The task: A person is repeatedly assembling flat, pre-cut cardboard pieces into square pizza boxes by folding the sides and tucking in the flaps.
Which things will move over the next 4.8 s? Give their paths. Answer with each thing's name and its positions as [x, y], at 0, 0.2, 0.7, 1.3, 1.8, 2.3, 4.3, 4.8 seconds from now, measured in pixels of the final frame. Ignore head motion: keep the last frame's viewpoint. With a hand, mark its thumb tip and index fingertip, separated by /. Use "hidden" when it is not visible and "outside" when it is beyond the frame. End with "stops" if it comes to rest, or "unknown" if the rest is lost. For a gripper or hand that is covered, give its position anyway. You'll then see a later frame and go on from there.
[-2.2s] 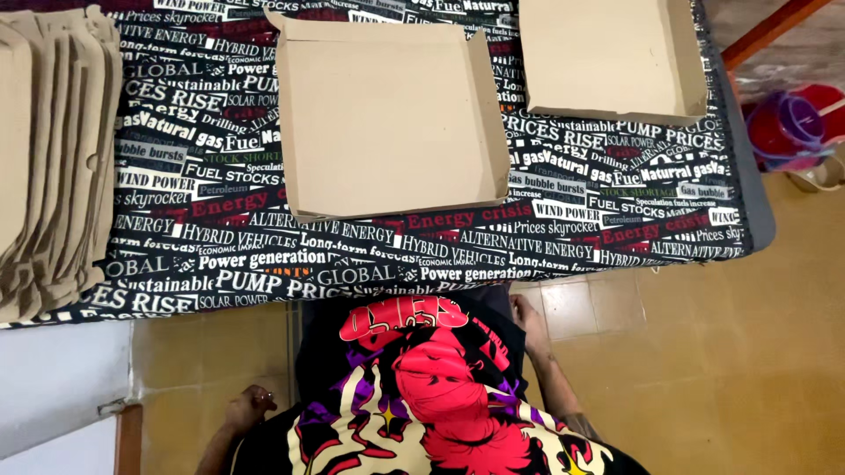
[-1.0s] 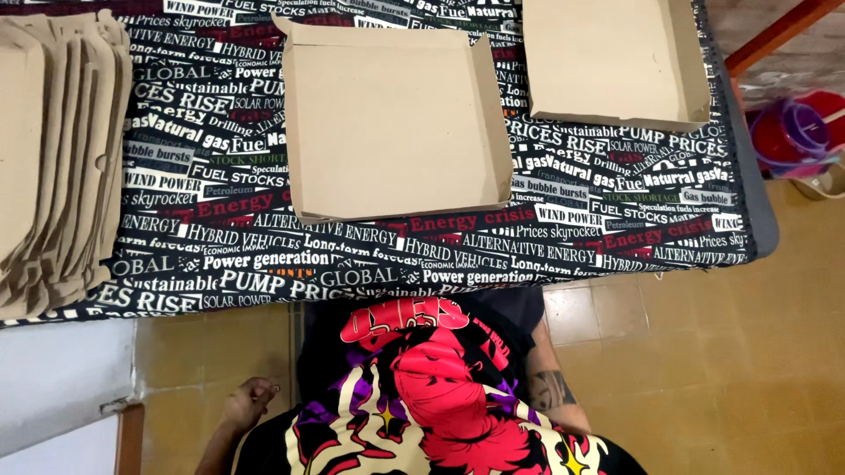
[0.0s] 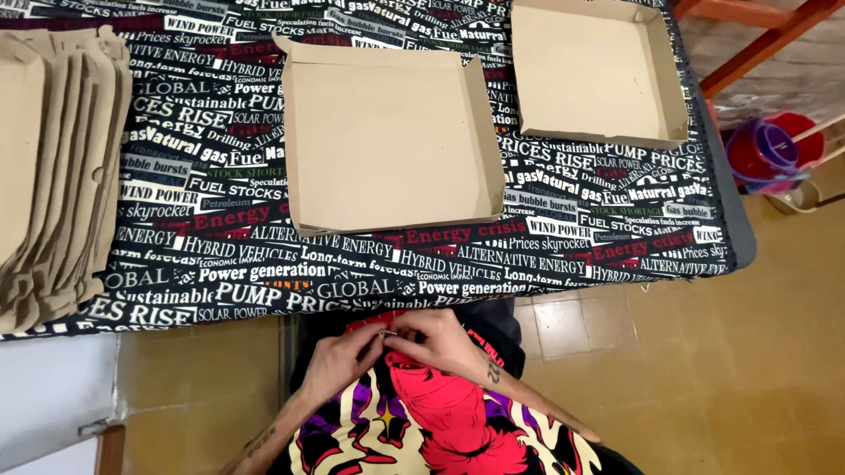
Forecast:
left hand: [380, 342]/[383, 327] [375, 345]/[381, 330] [370, 349]/[376, 340] [367, 345]/[362, 352] [374, 344]/[369, 337] [376, 347]/[375, 343] outside/[473, 458] [310, 371]/[316, 361]
right hand: [385, 341]/[389, 333] [385, 337]/[386, 336] [387, 341]/[377, 340] [384, 344]/[378, 346] stops

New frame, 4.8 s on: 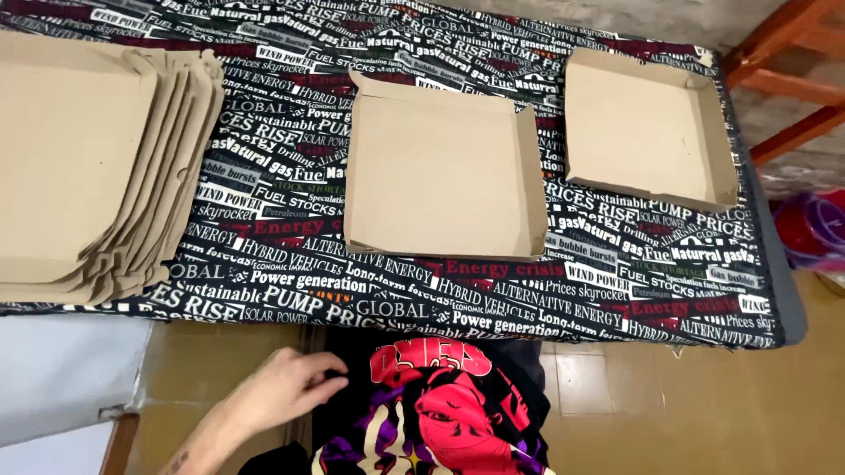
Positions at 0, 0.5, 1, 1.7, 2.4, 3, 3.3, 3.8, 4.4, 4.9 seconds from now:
cardboard pizza box base: [442, 172] [442, 172] [442, 172] [442, 172] [444, 179] [422, 210] [427, 209] [429, 208] [428, 214] [424, 218]
left hand: [344, 385]/[350, 376] [300, 384]/[300, 386] [295, 385]/[297, 384] [309, 390]/[311, 391] [345, 124]/[341, 110] [318, 114]/[319, 100] [324, 123]/[330, 106] [332, 129]/[336, 128] [340, 136]/[336, 127] [344, 172]/[342, 151]

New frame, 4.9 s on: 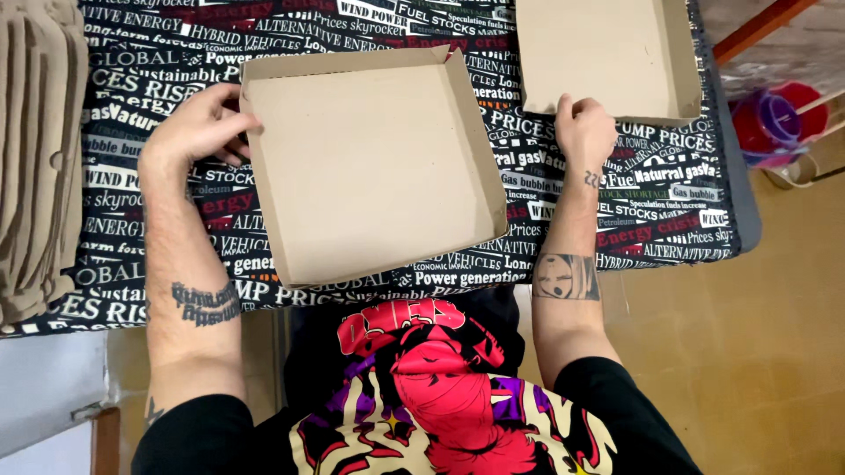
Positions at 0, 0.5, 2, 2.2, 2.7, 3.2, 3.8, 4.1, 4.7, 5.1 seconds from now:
cardboard pizza box base: [370, 166] [365, 153] [386, 128] [388, 133] hidden hidden hidden hidden hidden hidden
cardboard pizza box lid: [606, 46] [643, 64] [408, 88] [391, 91] [391, 112] [396, 107] [388, 102] [360, 147] [375, 153] [381, 166]
left hand: [256, 126]/[251, 99] [254, 90]/[258, 83] [285, 79]/[290, 61] [273, 79]/[293, 73] [295, 91]/[284, 102] [298, 103]/[294, 104] [274, 83]/[267, 75] [216, 54]/[209, 34] [224, 53]/[228, 60] [235, 55]/[252, 51]
right hand: [568, 95]/[569, 116] [639, 155]/[669, 163] [463, 196]/[471, 160] [459, 195]/[443, 162] [456, 229]/[435, 190] [497, 121]/[508, 108] [494, 95]/[492, 90] [464, 123]/[461, 110] [487, 102]/[491, 69] [486, 99]/[479, 72]

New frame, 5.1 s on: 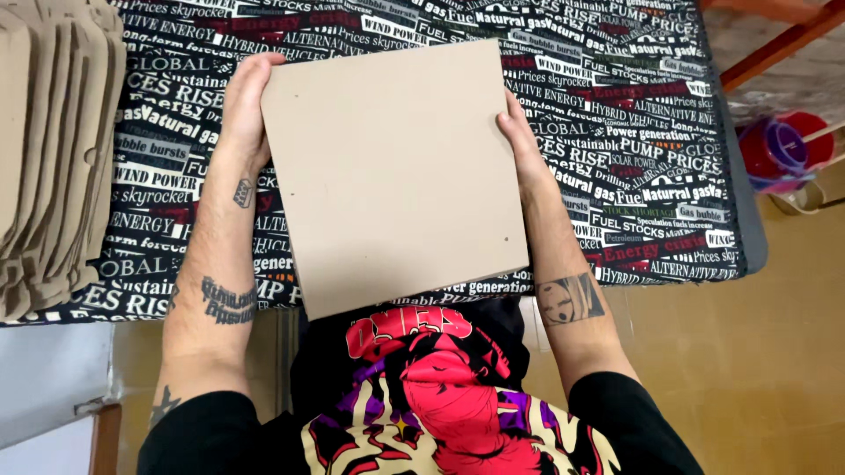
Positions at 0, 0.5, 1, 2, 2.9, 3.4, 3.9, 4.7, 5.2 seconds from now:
cardboard pizza box lid: [397, 174] [414, 188] [408, 197] [438, 130] [447, 61] [567, 71] [636, 21] [642, 36] [642, 36]
left hand: [266, 65]/[282, 61] [290, 86]/[298, 118] [288, 93]/[299, 111] [323, 104]/[324, 83] [364, 108]/[337, 88] [336, 135]/[324, 99] [16, 259]/outside [12, 193]/outside outside
right hand: [502, 114]/[496, 88] [512, 108]/[506, 97] [499, 102]/[490, 80] [553, 87]/[547, 76] [468, 184]/[504, 135] [505, 154]/[503, 119] [597, 75]/[592, 60] [526, 114]/[524, 83] [519, 127]/[514, 108]

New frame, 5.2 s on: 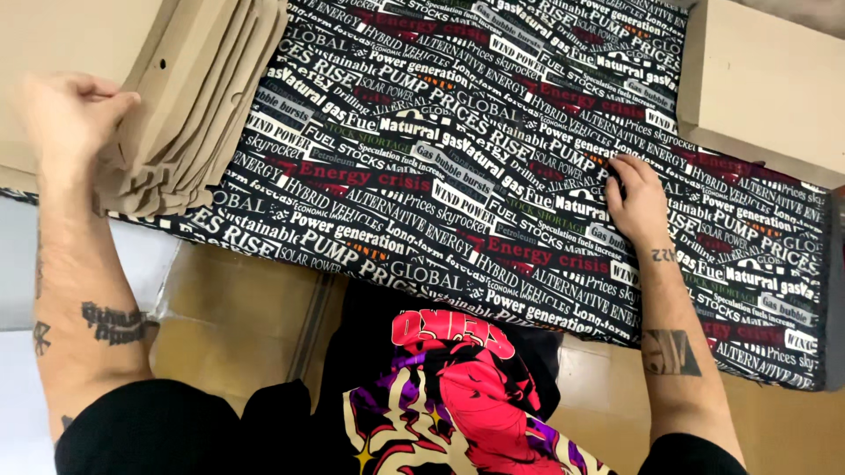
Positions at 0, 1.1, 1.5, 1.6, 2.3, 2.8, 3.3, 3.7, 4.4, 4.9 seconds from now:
cardboard box blank with side flaps: [66, 59] [477, 172] [541, 170] [543, 171] [525, 182] [498, 192] [515, 184] [530, 183] [542, 170] [515, 178]
left hand: [133, 94]/[124, 99] [368, 188]/[371, 183] [432, 249]/[434, 246] [437, 244]/[439, 244] [428, 231]/[439, 213] [347, 242]/[365, 235] [397, 246]/[400, 246] [424, 273]/[430, 248] [434, 247]/[422, 246] [157, 149]/[128, 141]
right hand: [611, 179]/[611, 160] [535, 266]/[534, 261] [516, 262]/[521, 260] [515, 265]/[519, 261] [539, 278]/[547, 282] [560, 298]/[579, 267] [532, 295]/[516, 287] [534, 298]/[518, 292] [568, 288]/[561, 278] [545, 286]/[548, 273]

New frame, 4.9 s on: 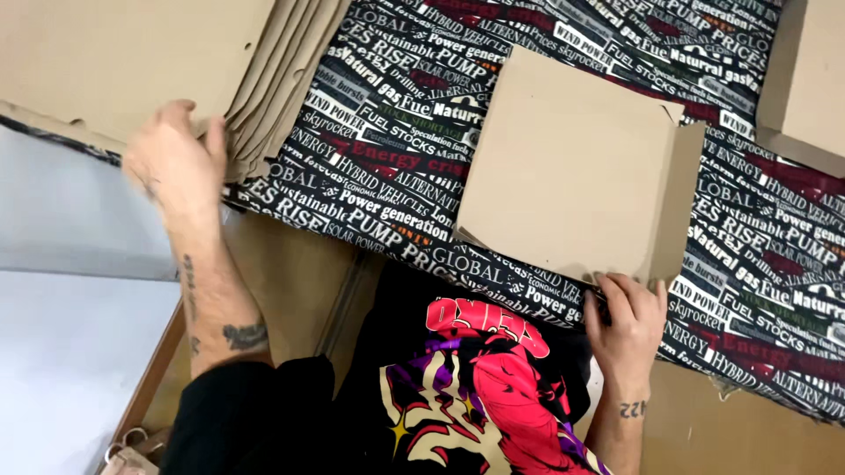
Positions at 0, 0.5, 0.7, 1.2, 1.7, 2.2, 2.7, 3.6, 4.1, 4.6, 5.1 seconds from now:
cardboard box blank with side flaps: [577, 174] [578, 162] [606, 143] [672, 71] [717, 88] stops
cardboard box blank with finger hole: [125, 55] [126, 48] [161, 32] [361, 36] [481, 161] [486, 238] [568, 236] [666, 224] [659, 221] [657, 225] [600, 222]
left hand: [224, 120]/[199, 110] [194, 86]/[194, 95] [182, 87]/[195, 78] [296, 129]/[311, 127] [374, 254]/[395, 255] [380, 308]/[389, 319] [431, 231]/[439, 231] [512, 284]/[519, 276] [513, 276]/[514, 272] [523, 283]/[526, 267] [450, 243]/[447, 240]
right hand: [591, 290]/[597, 277] [578, 272]/[580, 273] [594, 251]/[597, 258] [658, 159]/[648, 164] [683, 155]/[675, 132] [594, 329]/[567, 300] [611, 367]/[601, 355] [572, 310]/[575, 305] [571, 305]/[571, 302] [553, 309]/[554, 298] [697, 335]/[691, 313]

